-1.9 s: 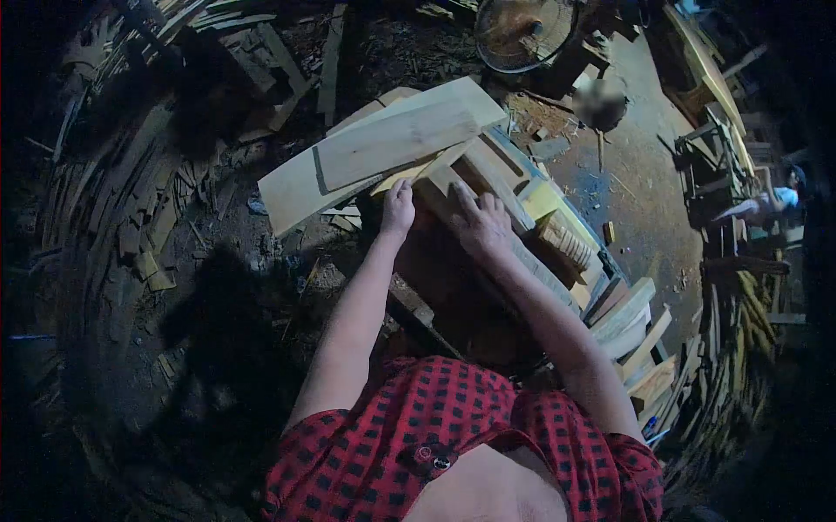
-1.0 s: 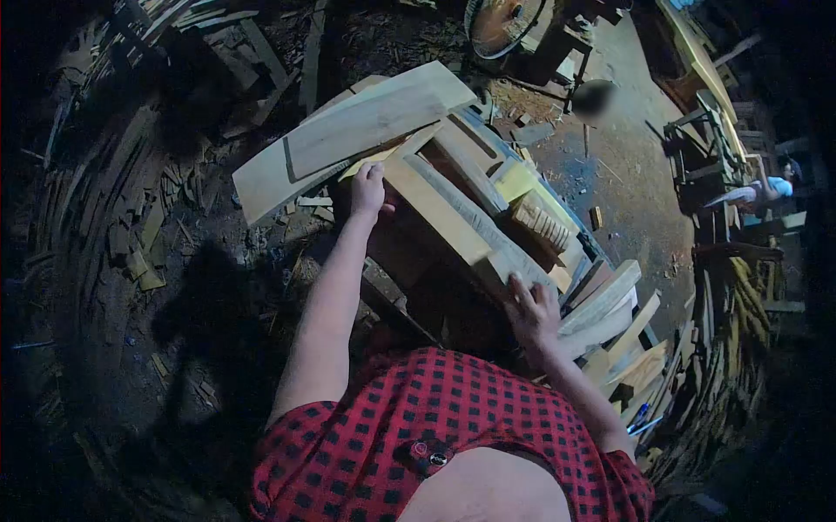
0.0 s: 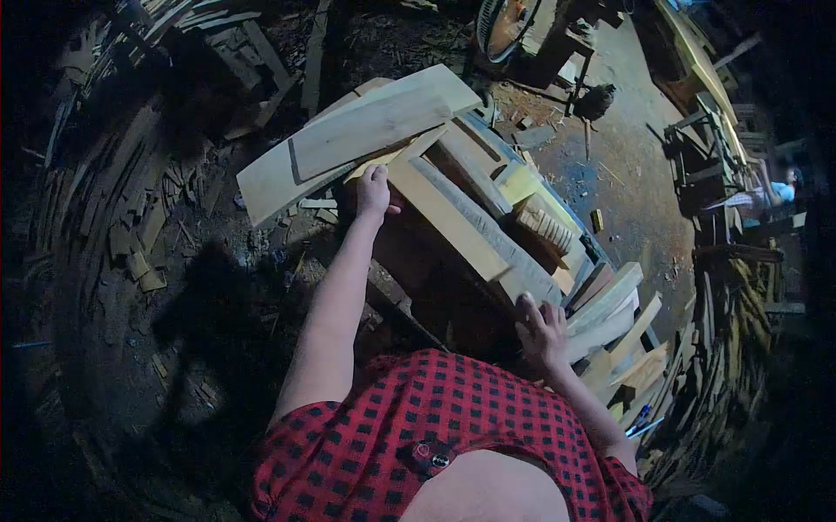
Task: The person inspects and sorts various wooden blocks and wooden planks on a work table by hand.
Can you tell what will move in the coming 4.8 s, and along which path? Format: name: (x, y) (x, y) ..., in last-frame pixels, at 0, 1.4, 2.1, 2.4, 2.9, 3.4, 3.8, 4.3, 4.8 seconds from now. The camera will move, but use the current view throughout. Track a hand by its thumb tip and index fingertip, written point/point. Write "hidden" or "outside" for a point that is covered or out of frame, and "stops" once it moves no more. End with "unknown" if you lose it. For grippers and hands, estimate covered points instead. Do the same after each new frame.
small wooden sanding block: (525, 299) (426, 188) (547, 306) (444, 214) (513, 284) (459, 228) (446, 213) (518, 281) (433, 197)
right hand: (522, 324)/(526, 296) (432, 212)/(426, 176) (545, 326)/(552, 302) (453, 234)/(449, 201) (510, 308)/(512, 281) (463, 251)/(461, 217) (452, 237)/(445, 202) (517, 308)/(521, 277) (445, 229)/(440, 194)

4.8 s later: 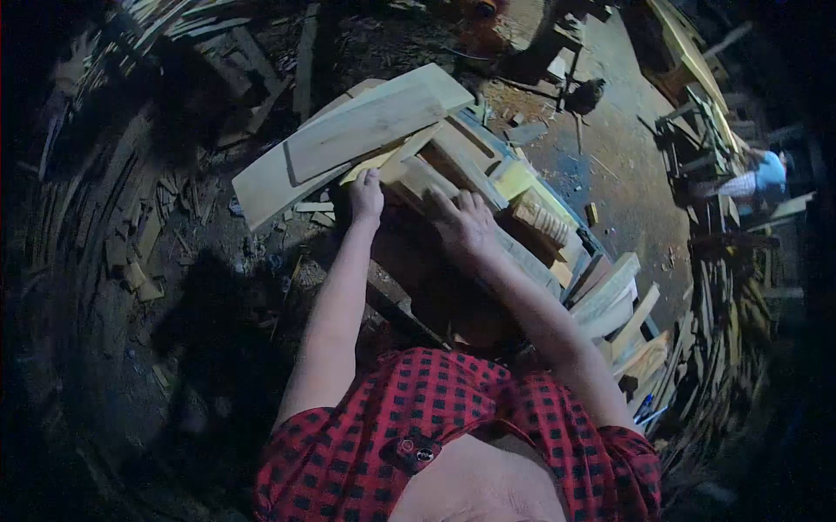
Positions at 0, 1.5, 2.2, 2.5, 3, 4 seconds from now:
small wooden sanding block: (430, 194) (590, 332) (574, 329) (576, 323) (529, 295) (539, 291)
long saw-marked wooden plank: (457, 234) (471, 251) (468, 249) (467, 250) (457, 233) (460, 234)
left hand: (372, 168)/(376, 172) (397, 163)/(379, 163) (385, 177)/(377, 166) (391, 180)/(375, 166) stops
right hand: (442, 226)/(437, 191) (586, 342)/(583, 324) (566, 346)/(566, 326) (565, 335)/(575, 310) (530, 320)/(530, 290) (534, 318)/(536, 287)

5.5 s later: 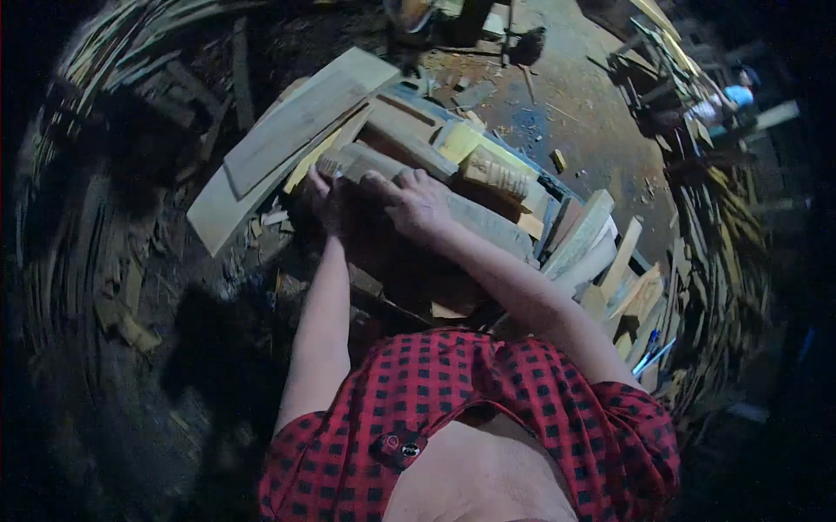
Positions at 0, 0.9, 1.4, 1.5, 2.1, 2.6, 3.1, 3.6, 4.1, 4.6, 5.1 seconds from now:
small wooden sanding block: (376, 176) (581, 359) (606, 330) (626, 340) (610, 391) (587, 394) (612, 345) (569, 300) (553, 291) (507, 282) (383, 284)
long saw-marked wooden plank: (421, 224) (458, 231) (605, 253) (619, 275) (624, 328) (618, 331) (629, 325) stops
short yellow wooden board: (622, 347) (622, 347) (622, 347) (622, 347) (622, 347) (622, 347) (622, 347) (613, 366) (614, 374) (627, 343) (494, 225)
left hand: (340, 170)/(308, 164) (405, 222)/(435, 193) (588, 260)/(572, 261) (619, 275)/(601, 280) (631, 330)/(627, 327) (611, 339)/(617, 316) (628, 340)/(614, 346) (589, 269)/(578, 289) (570, 257)/(562, 277) (514, 241)/(516, 262) (369, 254)/(379, 261)
right hand: (393, 203)/(373, 171) (589, 348)/(600, 339) (600, 351)/(594, 328) (621, 354)/(611, 340) (608, 400)/(602, 378) (590, 395)/(579, 388) (607, 356)/(616, 345) (597, 367)/(622, 372) (603, 376)/(620, 377) (630, 352)/(622, 336) (495, 274)/(504, 226)

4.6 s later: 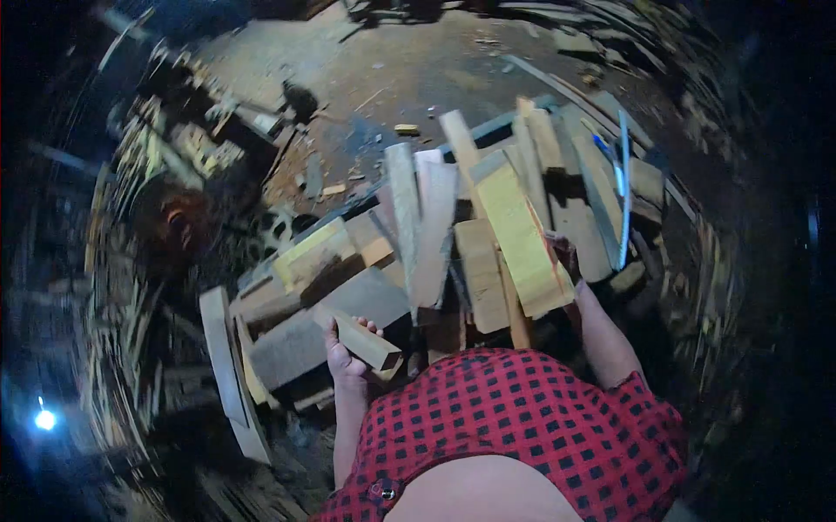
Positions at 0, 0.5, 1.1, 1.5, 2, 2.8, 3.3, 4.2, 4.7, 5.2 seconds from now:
small wooden sanding block: (359, 339) (318, 409) (306, 375) (309, 361) (318, 342) (331, 330) (269, 361) (268, 365) (316, 327) (282, 358)
short yellow wooden board: (521, 235) (295, 336) (291, 353) (291, 353) (298, 348) stops
left hand: (325, 318)/(351, 319) (291, 405)/(307, 398) (283, 382)/(302, 359) (293, 364)/(308, 345) (292, 366)/(278, 372) stops
right hand: (534, 239)/(517, 231) (336, 352)/(305, 325) (315, 392)/(302, 365) (317, 383)/(294, 349) (338, 349)/(308, 345) (349, 341)/(318, 336) (280, 364)/(256, 360) (280, 367)/(255, 364) (334, 334)/(306, 326) (296, 362)/(268, 358)

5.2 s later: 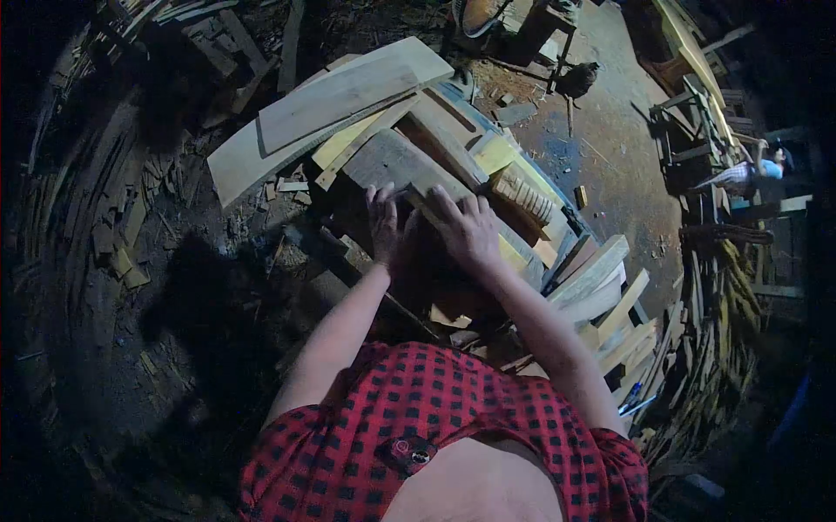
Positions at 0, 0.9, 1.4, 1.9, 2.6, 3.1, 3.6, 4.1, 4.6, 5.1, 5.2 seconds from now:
small wooden sanding block: (443, 206) (449, 206) (480, 226) (489, 266) (535, 286) (531, 283) (499, 282) (464, 249) (413, 176) (471, 239) (434, 211)
short yellow wooden board: (466, 227) (463, 228) (455, 221) (470, 229) (470, 234) (465, 199) (447, 218) (434, 206) (437, 216) (437, 207) (437, 209)
left hand: (417, 210)/(400, 191) (418, 215)/(404, 193) (416, 210)/(400, 191) (418, 212)/(401, 192) (431, 186)/(416, 177) (421, 160)/(408, 153) (396, 193)/(387, 171) (389, 190)/(380, 173) stops
right hand: (441, 223)/(439, 187) (450, 223)/(448, 188) (476, 246)/(478, 212) (487, 289)/(486, 257) (541, 281)/(532, 272) (540, 285)/(541, 257) (493, 283)/(498, 251) (459, 272)/(456, 235) (414, 194)/(410, 158) (467, 261)/(463, 226) (432, 232)/(423, 198)

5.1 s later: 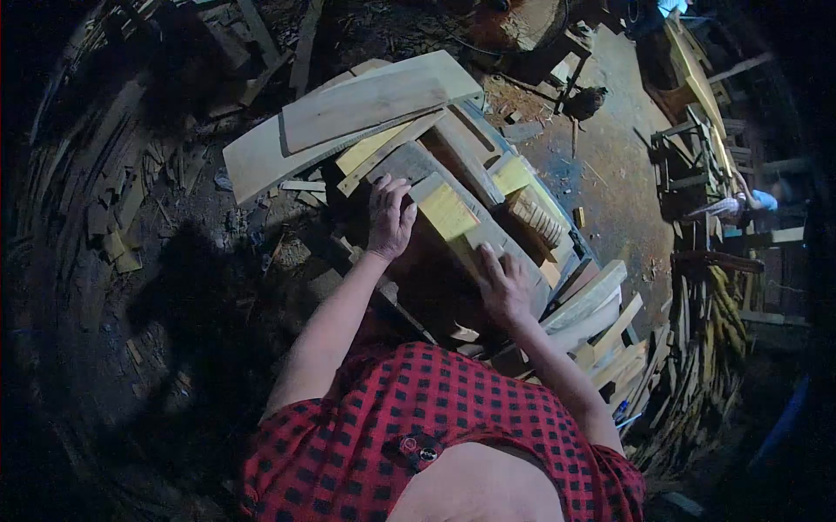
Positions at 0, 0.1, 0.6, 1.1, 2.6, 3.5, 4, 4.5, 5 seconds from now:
small wooden sanding block: (491, 258) (460, 230) (469, 244) (446, 194) (506, 296) (512, 278) (425, 176) (503, 292) (430, 172)
right hand: (485, 279)/(486, 246) (455, 249)/(451, 216) (465, 268)/(464, 234) (445, 212)/(445, 175) (500, 313)/(503, 284) (505, 295)/(511, 263) (426, 198)/(422, 162) (495, 313)/(498, 281) (427, 193)/(426, 155)

